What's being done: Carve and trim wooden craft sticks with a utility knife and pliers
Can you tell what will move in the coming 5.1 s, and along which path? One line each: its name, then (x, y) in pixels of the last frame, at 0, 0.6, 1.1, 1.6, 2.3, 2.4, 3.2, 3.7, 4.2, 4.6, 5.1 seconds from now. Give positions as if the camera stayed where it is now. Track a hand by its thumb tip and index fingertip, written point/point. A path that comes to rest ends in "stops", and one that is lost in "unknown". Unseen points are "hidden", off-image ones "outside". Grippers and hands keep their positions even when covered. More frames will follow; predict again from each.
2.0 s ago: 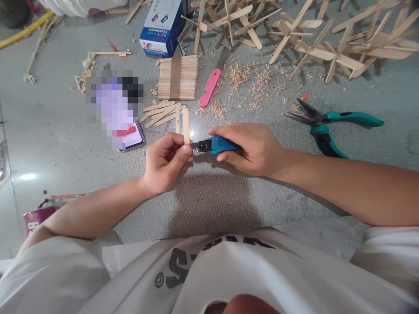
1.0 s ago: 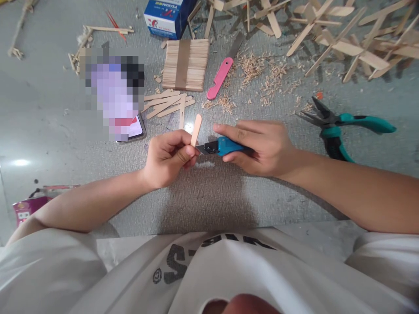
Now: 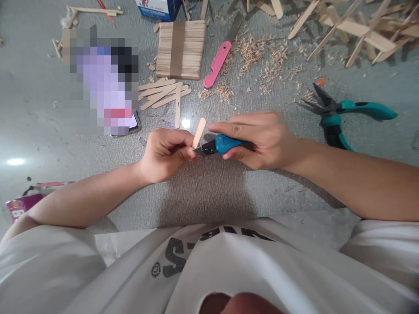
blue utility knife: (225, 144) (224, 138) (225, 137) (225, 135) (223, 146) (223, 145) (227, 138) (226, 139) (223, 143) (227, 136) (228, 128)
wooden craft stick: (197, 140) (188, 128) (193, 132) (190, 131) (192, 143) (193, 142) (194, 132) (194, 134) (192, 141) (194, 128) (190, 120)
left hand: (211, 163)/(194, 164) (202, 137)/(191, 151) (203, 144)/(195, 152) (200, 137)/(194, 150) (207, 152)/(191, 163) (209, 152)/(192, 163) (205, 145)/(196, 152) (207, 147)/(195, 155) (206, 150)/(193, 163) (208, 144)/(195, 149) (202, 133)/(194, 125)
right hand: (222, 159)/(204, 132) (221, 156)/(204, 128) (222, 153)/(207, 125) (220, 151)/(206, 124) (217, 158)/(204, 135) (217, 157)/(204, 134) (223, 156)/(206, 131) (222, 156)/(208, 130) (217, 159)/(204, 137) (217, 152)/(208, 129) (215, 146)/(213, 116)

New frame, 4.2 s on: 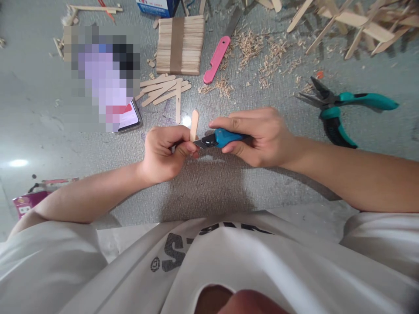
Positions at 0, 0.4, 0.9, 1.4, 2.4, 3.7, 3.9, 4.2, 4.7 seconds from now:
blue utility knife: (223, 137) (227, 130) (228, 122) (228, 124) (227, 122) (228, 131) (228, 131) (228, 135) (225, 139)
wooden craft stick: (193, 134) (195, 122) (191, 114) (194, 114) (192, 115) (196, 119) (196, 120) (199, 126) (198, 135)
left hand: (207, 142)/(194, 157) (209, 136)/(196, 143) (203, 125)/(194, 119) (197, 135)/(196, 97) (197, 133)/(192, 101) (196, 144)/(196, 104) (196, 148)/(195, 105) (200, 148)/(198, 117) (201, 148)/(204, 132)
right hand: (218, 152)/(204, 132) (218, 145)/(208, 124) (216, 140)/(213, 111) (218, 142)/(208, 120) (214, 141)/(213, 120) (222, 146)/(210, 127) (222, 146)/(210, 128) (224, 150)/(209, 132) (221, 156)/(213, 142)

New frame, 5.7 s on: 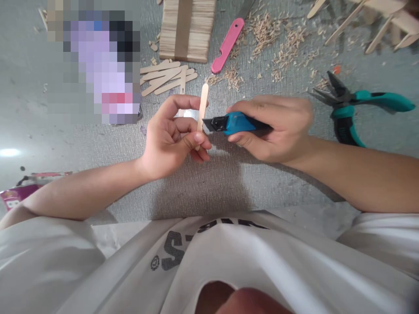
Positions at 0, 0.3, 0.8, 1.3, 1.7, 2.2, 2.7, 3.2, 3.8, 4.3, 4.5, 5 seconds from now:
blue utility knife: (237, 123) (235, 128) (236, 127) (235, 134) (233, 140) (231, 134) (233, 127) (235, 129) (232, 137) (232, 130) (231, 129) (232, 126)
wooden craft stick: (202, 116) (200, 114) (202, 113) (204, 126) (207, 137) (202, 126) (202, 118) (203, 118) (202, 132) (201, 119) (199, 116) (200, 114)
left hand: (208, 136)/(201, 107) (207, 135)/(202, 103) (204, 134)/(201, 104) (205, 150)/(212, 105) (205, 155)/(228, 125) (207, 142)/(213, 116) (211, 133)/(210, 109) (208, 137)/(213, 104) (201, 143)/(212, 135) (206, 135)/(205, 119) (209, 132)/(206, 114) (210, 128)/(204, 112)
right hand: (222, 148)/(220, 122) (224, 146)/(217, 126) (226, 146)/(218, 128) (232, 152)/(216, 134) (229, 158)/(215, 139) (224, 150)/(215, 131) (222, 149)/(220, 121) (226, 147)/(218, 126) (226, 154)/(216, 137) (222, 148)/(216, 128) (220, 148)/(218, 123) (222, 145)/(220, 115)

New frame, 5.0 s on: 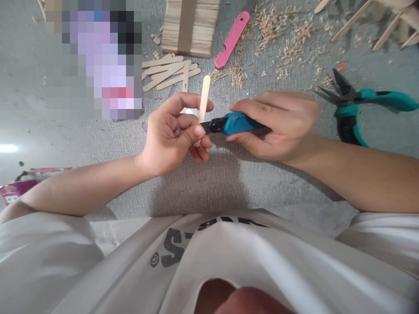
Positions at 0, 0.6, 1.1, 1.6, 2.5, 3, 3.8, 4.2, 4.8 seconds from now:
blue utility knife: (235, 123) (240, 122) (238, 127) (235, 133) (239, 121) (240, 123) (237, 118) (237, 120) (239, 128)
wooden craft stick: (203, 110) (204, 108) (205, 117) (205, 121) (205, 105) (206, 105) (201, 102) (201, 100) (209, 111)
left hand: (213, 124)/(207, 108) (214, 125)/(214, 101) (207, 134)/(219, 111) (201, 137)/(222, 117) (208, 127)/(213, 95) (204, 128)/(208, 97) (204, 120)/(205, 94) (204, 119)/(205, 93) (208, 137)/(223, 101)
right hand: (225, 142)/(223, 112) (230, 139)/(221, 117) (231, 144)/(221, 125) (229, 150)/(216, 134) (231, 137)/(224, 126) (231, 139)/(224, 127) (226, 134)/(225, 117) (228, 134)/(222, 117) (232, 144)/(220, 130)

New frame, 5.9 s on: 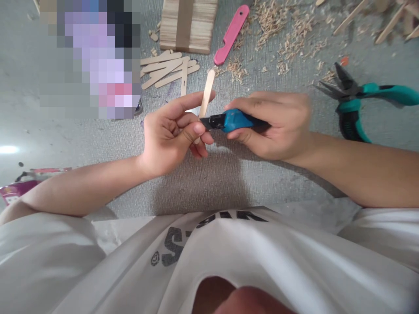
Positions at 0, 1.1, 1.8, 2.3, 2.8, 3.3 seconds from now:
blue utility knife: (235, 121) (237, 124) (238, 116) (237, 116) (237, 124) (251, 125)
left hand: (210, 125)/(211, 95) (209, 128)/(219, 105) (207, 114)/(208, 96) (206, 118)/(210, 96) (208, 130)/(218, 109) (205, 118)/(208, 114)
right hand: (222, 141)/(218, 115) (223, 137)/(221, 124) (225, 135)/(221, 115) (226, 132)/(223, 112) (230, 141)/(219, 129) (252, 133)/(238, 136)

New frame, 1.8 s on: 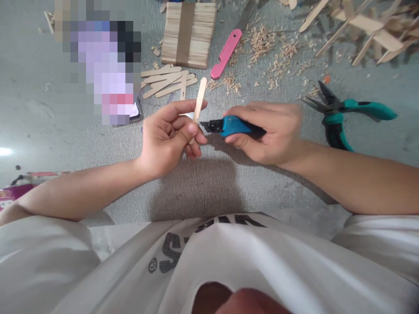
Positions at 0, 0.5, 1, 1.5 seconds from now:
blue utility knife: (232, 126) (232, 125) (232, 133) (244, 135)
wooden craft stick: (198, 110) (200, 111) (202, 119) (202, 112)
left hand: (204, 124)/(205, 107) (203, 127)/(207, 106) (205, 138)/(215, 120) (202, 126)/(205, 123)
right hand: (221, 142)/(217, 124) (222, 140)/(219, 121) (225, 149)/(216, 137) (245, 142)/(233, 144)

